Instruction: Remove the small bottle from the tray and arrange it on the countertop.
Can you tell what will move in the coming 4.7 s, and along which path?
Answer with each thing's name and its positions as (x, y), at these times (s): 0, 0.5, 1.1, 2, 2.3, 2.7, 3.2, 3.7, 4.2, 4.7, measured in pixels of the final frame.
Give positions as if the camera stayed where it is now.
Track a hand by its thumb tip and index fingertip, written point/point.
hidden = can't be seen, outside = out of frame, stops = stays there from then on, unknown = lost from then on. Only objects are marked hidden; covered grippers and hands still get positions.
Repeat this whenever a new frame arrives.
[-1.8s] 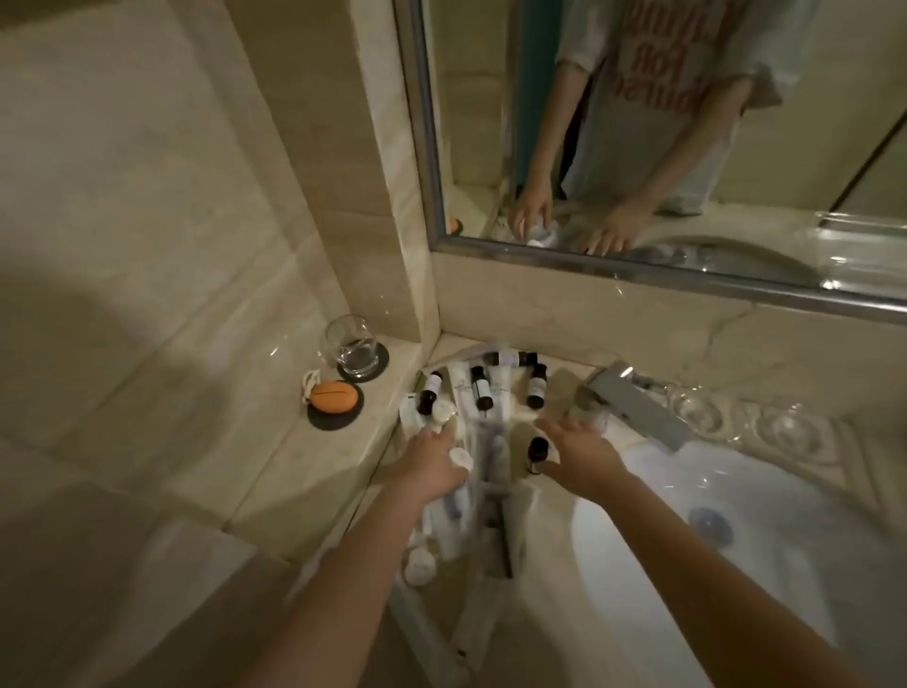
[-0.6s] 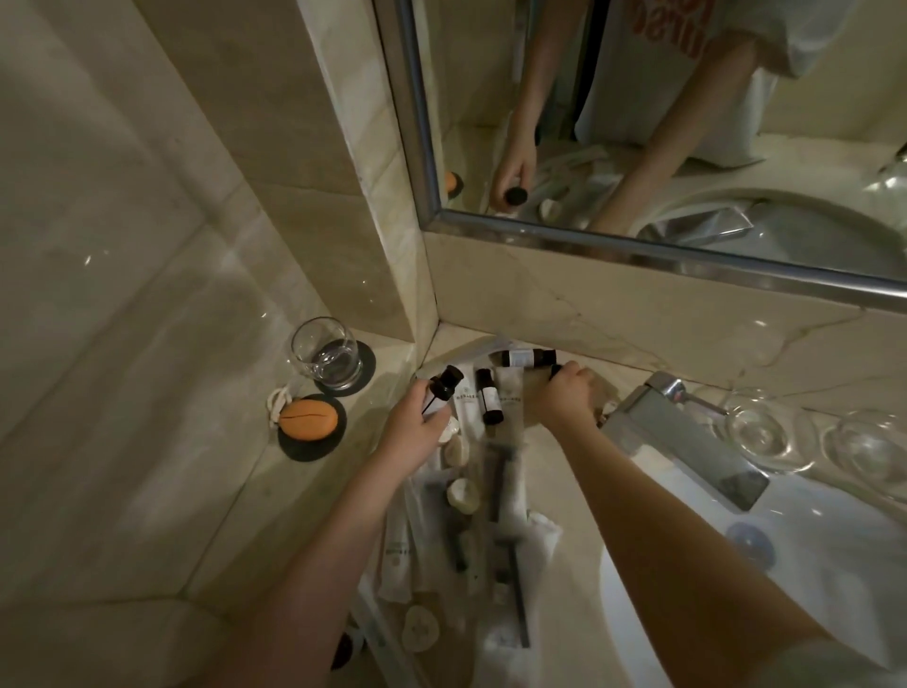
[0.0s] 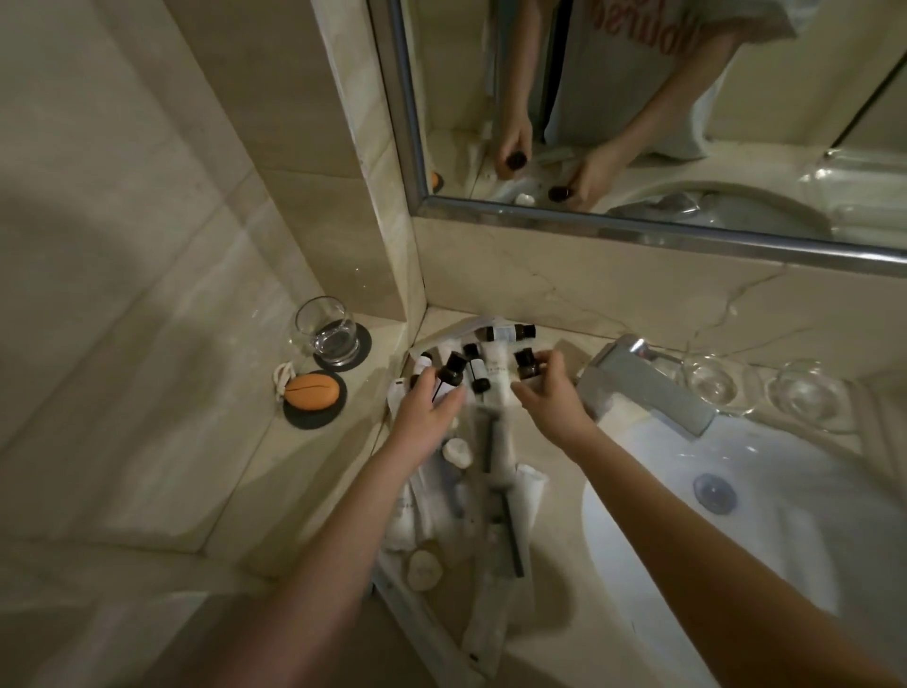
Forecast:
small dark bottle with white label: (448, 377) (586, 437) (889, 465) outside outside outside outside outside outside outside
small dark bottle with white label: (529, 367) (691, 466) outside outside outside outside outside outside outside outside
left hand: (466, 382)/(450, 367) (609, 449)/(598, 448) outside/(902, 466) outside outside outside outside outside outside outside
right hand: (515, 380)/(527, 360) (674, 464)/(682, 451) outside outside outside outside outside outside outside outside

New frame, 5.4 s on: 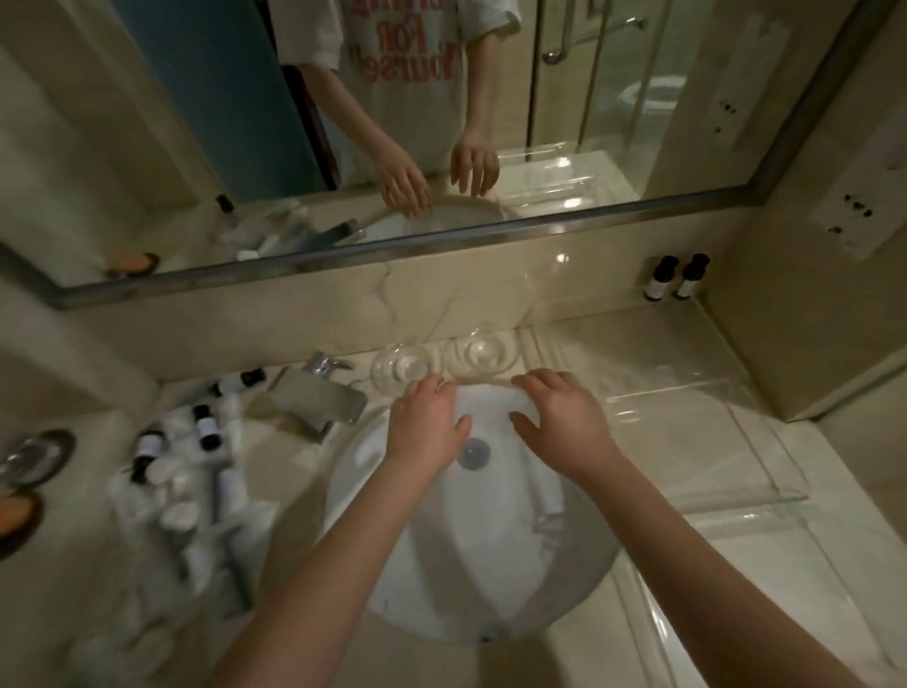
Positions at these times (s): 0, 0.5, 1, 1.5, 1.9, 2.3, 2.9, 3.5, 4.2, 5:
small dark bottle with white label: (146, 455) (146, 455) (146, 455) (162, 441) (146, 450) (143, 460) (380, 409) (541, 345) (587, 335) (598, 299)
small dark bottle with white label: (207, 427) (207, 427) (207, 427) (194, 419) (185, 414) (197, 430) (459, 388) (614, 333) (617, 330) (636, 296)
left hand: (468, 411)/(453, 387) (238, 493)/(231, 478) (129, 465)/(129, 474) (145, 430)/(145, 449) (133, 456)/(130, 459) (149, 458)/(138, 452) (392, 413)/(377, 394) (544, 355)/(538, 336) (582, 338)/(584, 307) (592, 293)/(593, 291)
right hand: (514, 420)/(515, 387) (286, 495)/(276, 459) (184, 439)/(194, 419) (194, 429)/(211, 417) (177, 429)/(204, 420) (193, 447)/(203, 422) (451, 400)/(459, 386) (601, 345)/(609, 326) (619, 327)/(603, 309) (639, 291)/(629, 286)

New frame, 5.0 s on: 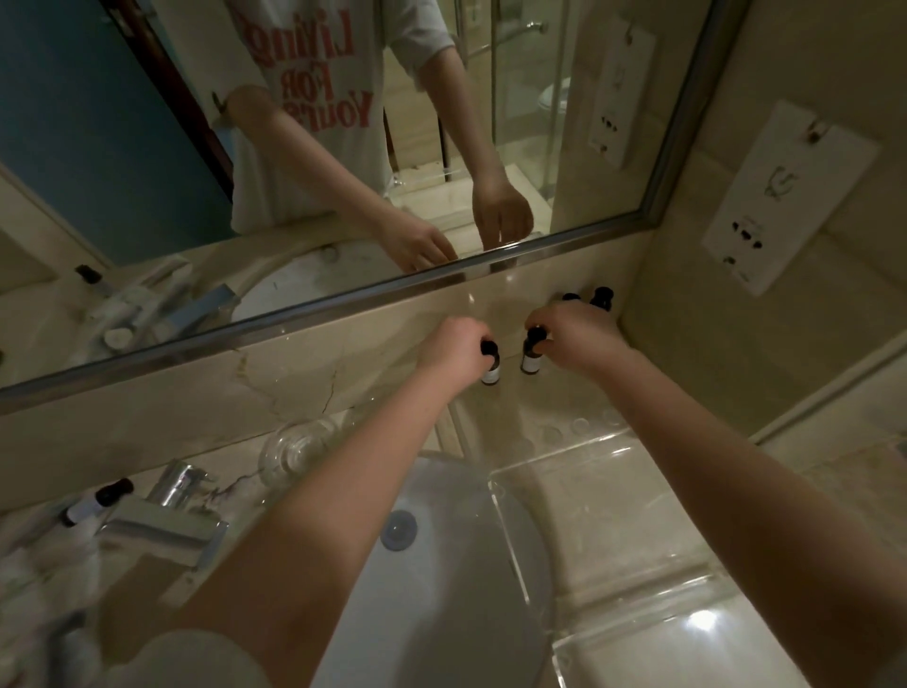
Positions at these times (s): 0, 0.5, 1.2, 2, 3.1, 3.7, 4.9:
small dark bottle with white label: (489, 362) (514, 336) (512, 331) (514, 322) stops
small dark bottle with white label: (533, 350) (538, 328) (538, 327) (544, 312) stops
small dark bottle with white label: (95, 504) (95, 504) (95, 504) (95, 504) (95, 504) (95, 504) (22, 522)
left hand: (486, 351)/(490, 344) (508, 316)/(508, 324) (503, 328)/(490, 312) (301, 529)/(287, 507) outside outside outside
right hand: (540, 340)/(530, 333) (542, 310)/(534, 308) (545, 319)/(541, 299) (356, 542)/(362, 493) outside outside (18, 524)/(47, 520)

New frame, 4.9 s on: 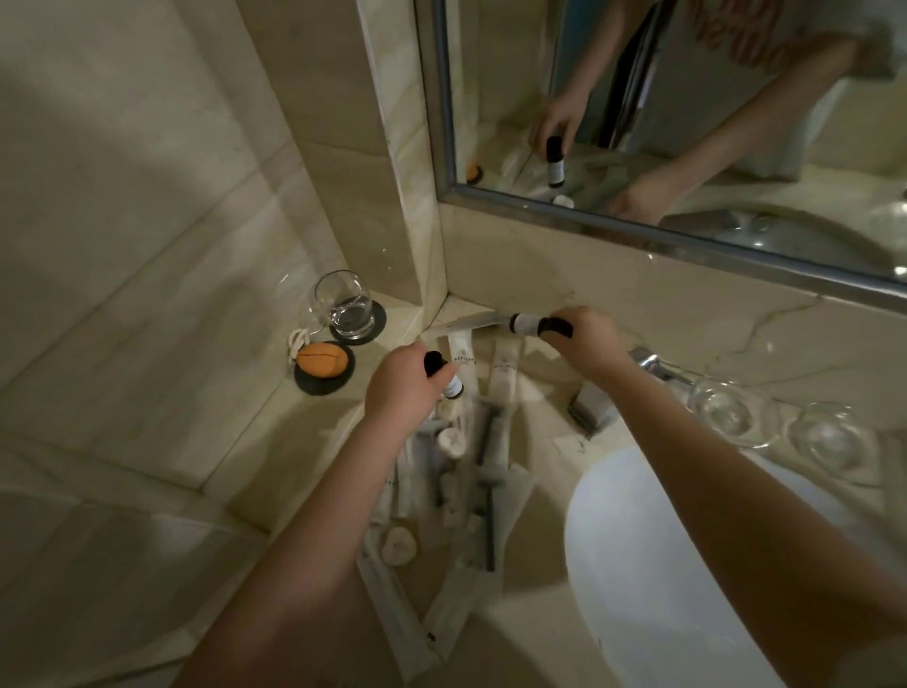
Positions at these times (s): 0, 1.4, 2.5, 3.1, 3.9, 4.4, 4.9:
small dark bottle with white label: (444, 374) outside outside outside outside outside outside
small dark bottle with white label: (539, 326) outside outside outside outside outside outside
left hand: (452, 359)/(428, 374) outside outside outside outside outside outside
right hand: (546, 328)/(554, 336) outside outside outside outside outside outside

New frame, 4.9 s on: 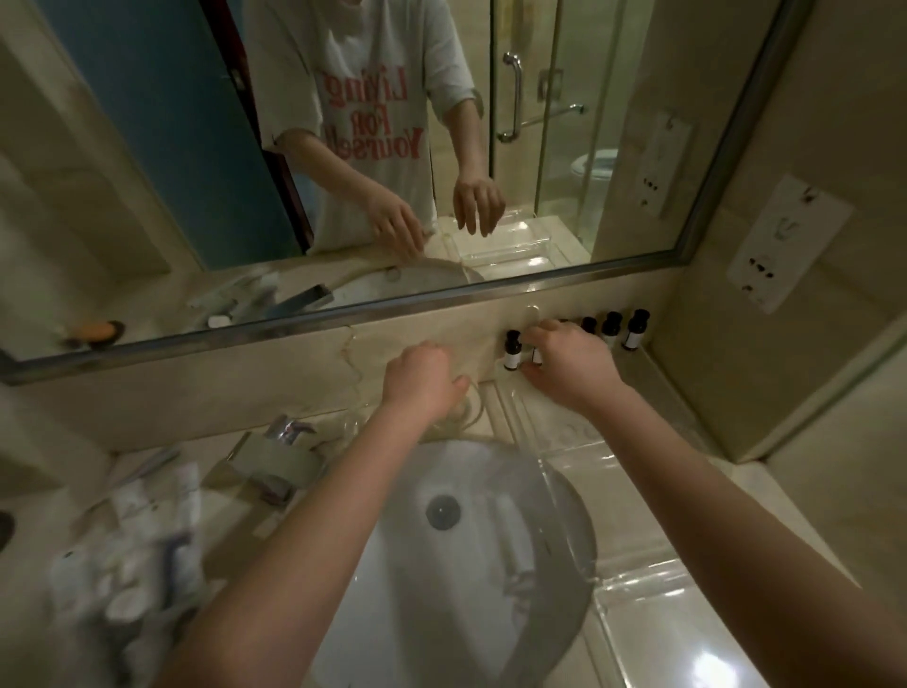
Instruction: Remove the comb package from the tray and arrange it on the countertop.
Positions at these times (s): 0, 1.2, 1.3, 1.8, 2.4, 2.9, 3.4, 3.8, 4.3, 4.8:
frosted packet with dark razor: hidden (159, 674) (155, 669) (126, 651) outside outside outside (78, 636) (383, 538) (512, 447)
frosted packet with dark razor: (180, 567) (180, 567) (180, 567) (180, 567) (172, 578) (188, 571) (191, 559) (266, 580) (496, 520) (586, 430)
left hand: (464, 372)/(444, 354) outside outside (86, 624)/(96, 620) outside outside outside (61, 568)/(86, 578) (368, 479)/(379, 500) (493, 398)/(492, 424)
right hand: (520, 358)/(521, 335) outside/(169, 617) outside/(164, 613) (128, 657)/(151, 635) (150, 578)/(180, 549) (155, 580)/(191, 552) (163, 549)/(174, 538) (206, 577)/(245, 498) (462, 481)/(502, 445) (568, 421)/(575, 400)

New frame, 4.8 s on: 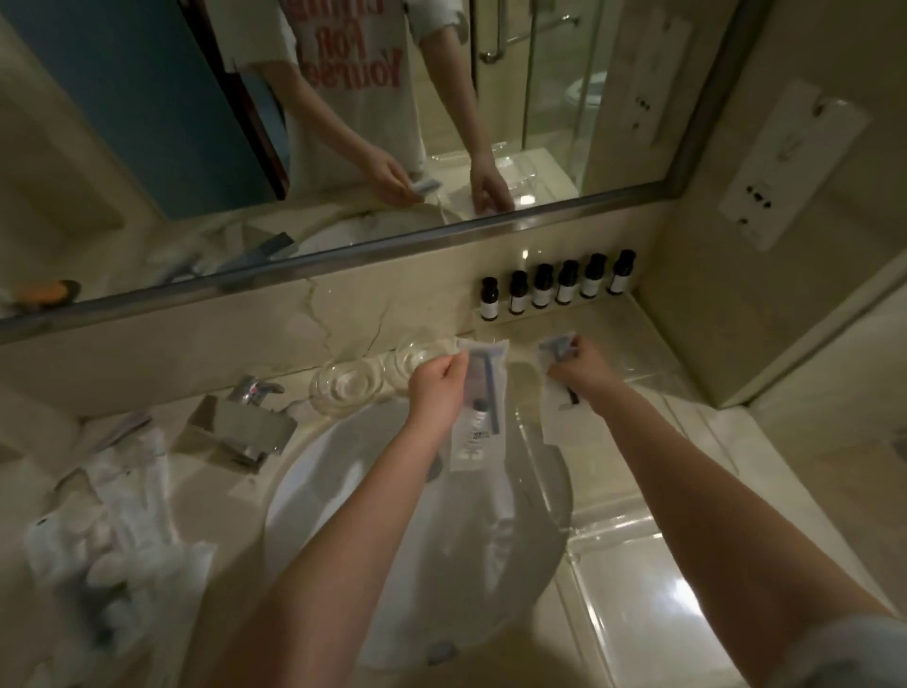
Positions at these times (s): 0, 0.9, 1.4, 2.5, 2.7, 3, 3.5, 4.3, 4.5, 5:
frosted packet with dark razor: (480, 403) (460, 384) (536, 343) (514, 360) (515, 360) (514, 357) (512, 354) (512, 354) hidden hidden
frosted packet with dark razor: (564, 380) (505, 346) hidden (555, 339) (554, 337) (552, 337) (550, 354) hidden hidden hidden
frosted packet with dark razor: (94, 610) (94, 610) (94, 610) (94, 610) (94, 610) (94, 610) (94, 610) (94, 610) (79, 617) (8, 590)
left hand: (462, 352)/(461, 379) (437, 338)/(444, 356) (508, 296)/(524, 311) (527, 379)/(513, 334) (526, 381)/(513, 335) (524, 378)/(510, 331) (420, 431)/(406, 393) (87, 634)/(46, 648) (106, 613)/(46, 634) (30, 588)/(31, 597)
right hand: (545, 372)/(553, 350) (499, 366)/(508, 330) (545, 350)/(546, 349) (559, 356)/(567, 337) (553, 353)/(560, 335) (553, 354)/(564, 335) (470, 417)/(480, 384) (146, 594)/(150, 566) (121, 566)/(131, 539) (106, 515)/(122, 486)

